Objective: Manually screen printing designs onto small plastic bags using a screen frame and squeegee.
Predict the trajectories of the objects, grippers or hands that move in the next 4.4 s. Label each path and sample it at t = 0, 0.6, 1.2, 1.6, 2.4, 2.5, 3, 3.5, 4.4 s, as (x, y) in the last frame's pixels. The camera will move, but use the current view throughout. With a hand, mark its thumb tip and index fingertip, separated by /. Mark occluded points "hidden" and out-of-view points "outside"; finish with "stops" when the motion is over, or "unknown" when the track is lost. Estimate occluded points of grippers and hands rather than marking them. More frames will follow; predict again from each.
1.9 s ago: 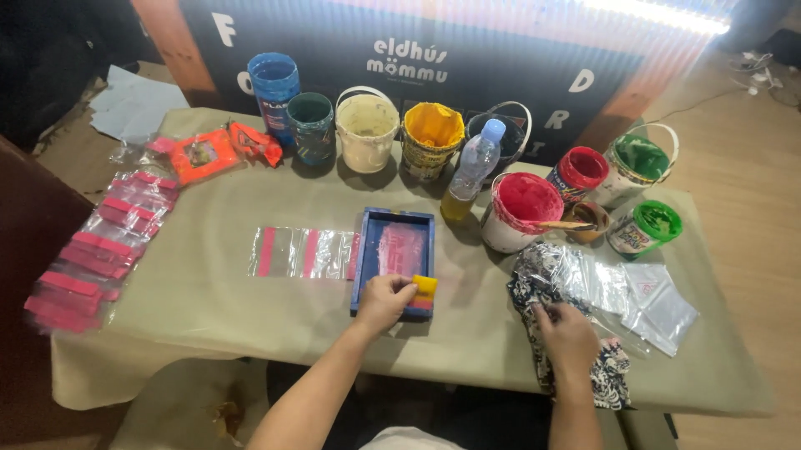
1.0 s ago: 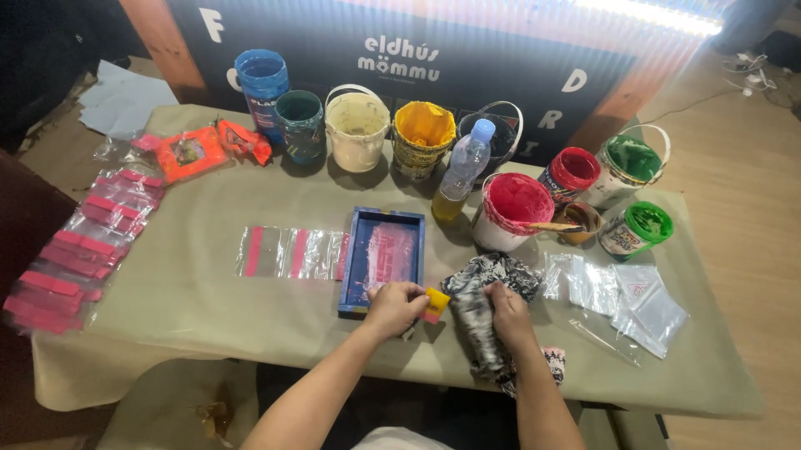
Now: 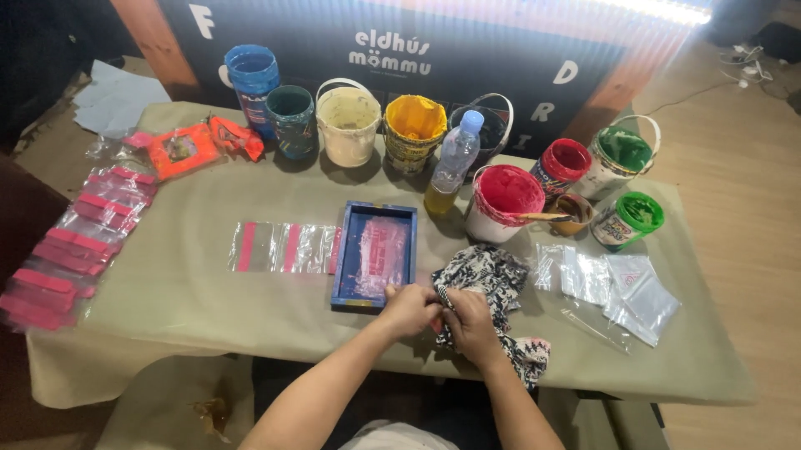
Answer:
left hand: (441, 309)/(445, 310) (432, 309)/(434, 304) (427, 295)/(434, 296) (428, 291)/(436, 294) (429, 294)/(435, 288) (428, 292)/(433, 288) (428, 300)/(437, 296) (425, 298)/(440, 295) (435, 299)/(435, 300)
right hand: (442, 307)/(440, 294) (463, 292)/(459, 282) (451, 307)/(441, 301) (456, 308)/(446, 303) (456, 304)/(440, 296) (455, 300)/(440, 292) (443, 314)/(435, 294) (444, 314)/(440, 305) (469, 308)/(469, 311)

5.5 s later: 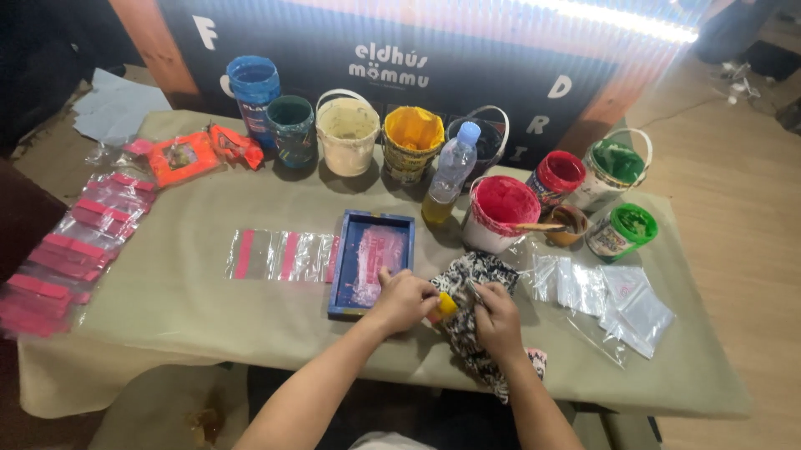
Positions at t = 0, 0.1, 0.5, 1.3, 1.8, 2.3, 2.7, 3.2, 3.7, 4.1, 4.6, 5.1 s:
small yellow squeegee: (444, 305) (451, 299) (455, 295) (414, 295) (377, 307) stops
black and white patterned cloth: (473, 306) (481, 299) (485, 298) (478, 304) (471, 316) (493, 317) (489, 310) (491, 315) (494, 317) (489, 313) (493, 314) (525, 331)
wooden paint stick: (537, 226) (537, 226) (537, 226) (537, 226) (537, 226) (537, 226) (537, 226) (537, 226) (536, 216) (524, 214) (532, 212) (537, 260)
white bucket of pink ink: (501, 214) (501, 214) (501, 214) (501, 214) (501, 214) (501, 214) (501, 214) (501, 214) (501, 214) (496, 211) (498, 211) (516, 235)
left hand: (438, 300)/(439, 299) (442, 296)/(441, 296) (449, 311)/(443, 310) (408, 297)/(408, 312) (366, 303)/(355, 313) (465, 290)/(464, 275) (463, 318)/(463, 313) (454, 315)/(456, 315) (454, 321)/(458, 313) (448, 323)/(458, 311) (451, 323)/(457, 313) (463, 253)/(468, 247)
right hand: (482, 297)/(468, 286) (462, 306)/(465, 296) (459, 311)/(467, 313) (461, 314)/(473, 319) (464, 308)/(476, 301) (488, 317)/(492, 313) (478, 312)/(479, 295) (486, 305)/(486, 299) (517, 212)/(536, 206) (535, 210)/(545, 196) (555, 213)/(571, 199) (543, 294)/(552, 279)

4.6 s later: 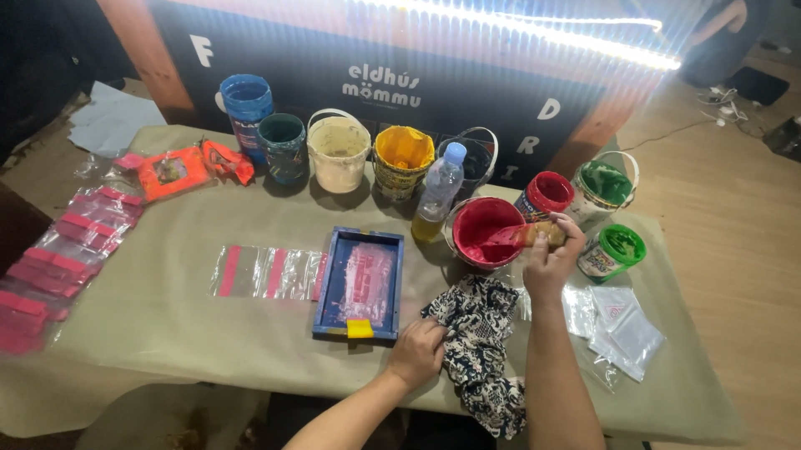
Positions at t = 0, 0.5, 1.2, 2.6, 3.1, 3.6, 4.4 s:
black and white patterned cloth: (477, 342) (506, 362) stops
wooden paint stick: (521, 235) (526, 283) (489, 313) (505, 297) (480, 311) (492, 299) (547, 295)
white bucket of pink ink: (487, 233) (505, 257) (504, 271) (492, 273) (488, 271) (487, 273) (491, 238)
left hand: (440, 345)/(446, 335) (453, 274)/(459, 267) (472, 287)/(470, 285) (465, 296)/(467, 291) (461, 297)/(460, 293) (460, 298)/(462, 292) (465, 258)/(470, 260)
right hand: (544, 236)/(559, 223) (533, 317)/(542, 302) (485, 347)/(484, 331) (504, 342)/(499, 327) (477, 350)/(470, 339) (486, 330)/(479, 316) (586, 338)/(590, 335)

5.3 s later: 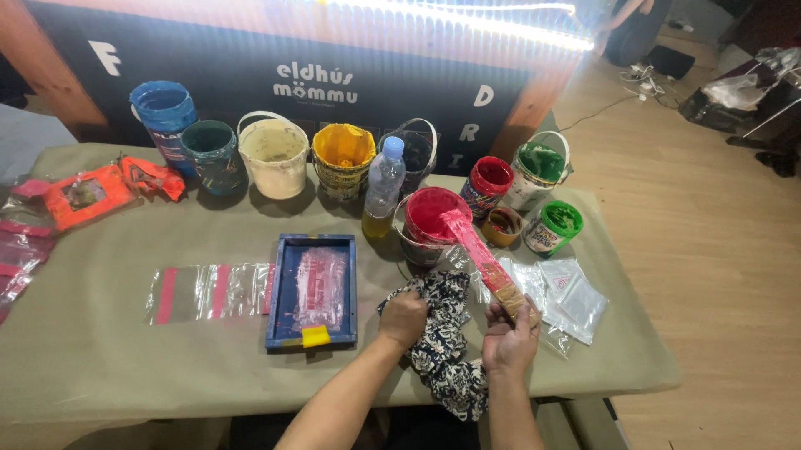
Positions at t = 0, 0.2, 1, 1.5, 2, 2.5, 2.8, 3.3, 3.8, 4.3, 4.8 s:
black and white patterned cloth: (441, 335) (441, 336) (437, 337) (436, 337) (422, 350) (377, 346) stops
wooden paint stick: (488, 265) (488, 266) (484, 266) (482, 263) (474, 263) (455, 261) (404, 269) (379, 281) (371, 281) (351, 289) (349, 288)
left hand: (411, 308)/(416, 317) (410, 308)/(413, 318) (419, 317)/(416, 332) (423, 323)/(418, 331) (419, 332)/(417, 301) (279, 297)/(279, 283) (272, 303)/(273, 289) (293, 299)/(285, 276) stops
right hand: (525, 307)/(527, 298) (525, 306)/(526, 296) (520, 307)/(522, 301) (511, 304)/(510, 302) (506, 304)/(494, 296) (489, 304)/(490, 294) (444, 305)/(445, 295) (413, 305)/(415, 291) (401, 302)/(402, 288) (379, 318)/(377, 299) (375, 317)/(373, 300)

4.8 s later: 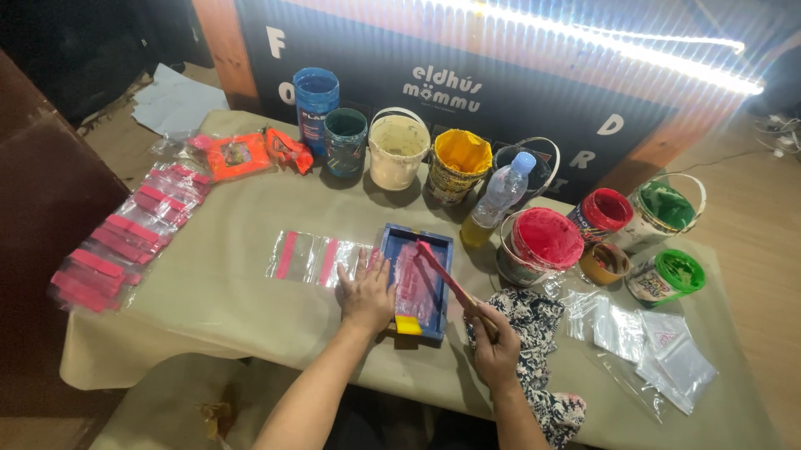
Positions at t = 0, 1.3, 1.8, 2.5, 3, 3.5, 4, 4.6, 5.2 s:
wooden paint stick: (456, 288) (456, 283) (474, 282) (489, 278) (585, 276) (590, 259) stops
clear plastic bottle with blue cap: (497, 200) (497, 200) (497, 200) (497, 200) (497, 200) (497, 200) (497, 200) (494, 201) (477, 275)
right hand: (475, 322)/(477, 304) (480, 317)/(482, 302) (500, 315)/(504, 301) (529, 322)/(528, 314) (624, 333)/(624, 324) (522, 307)/(537, 293) (489, 262)/(510, 254) (461, 221)/(506, 206) (485, 315)/(501, 270)

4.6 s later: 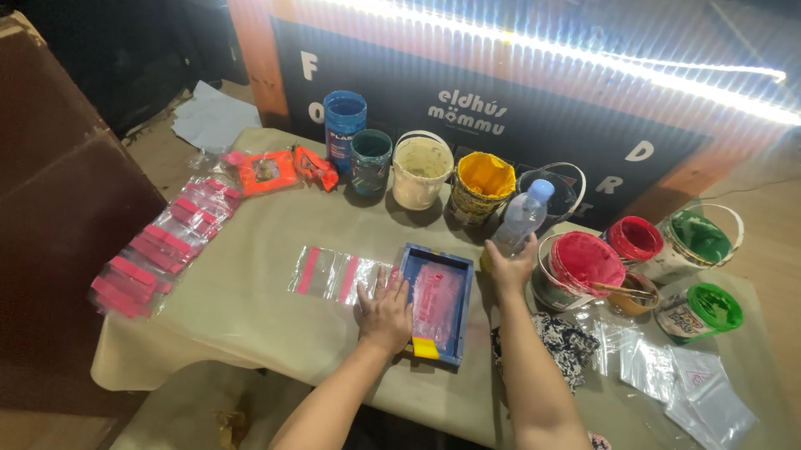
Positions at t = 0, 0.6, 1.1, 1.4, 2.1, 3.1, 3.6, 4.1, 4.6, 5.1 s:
clear plastic bottle with blue cap: (517, 225) (495, 299) (486, 308) (486, 305) (483, 301) (482, 300) (482, 300) (481, 300) (481, 299) (522, 265)
right hand: (482, 244)/(529, 230) (504, 341)/(522, 295) (498, 341)/(516, 302) (505, 337)/(519, 299) (506, 329)/(514, 291) (507, 328)/(513, 287) (506, 328)/(514, 289) (507, 327)/(513, 289) (503, 331)/(514, 293) (494, 294)/(533, 270)

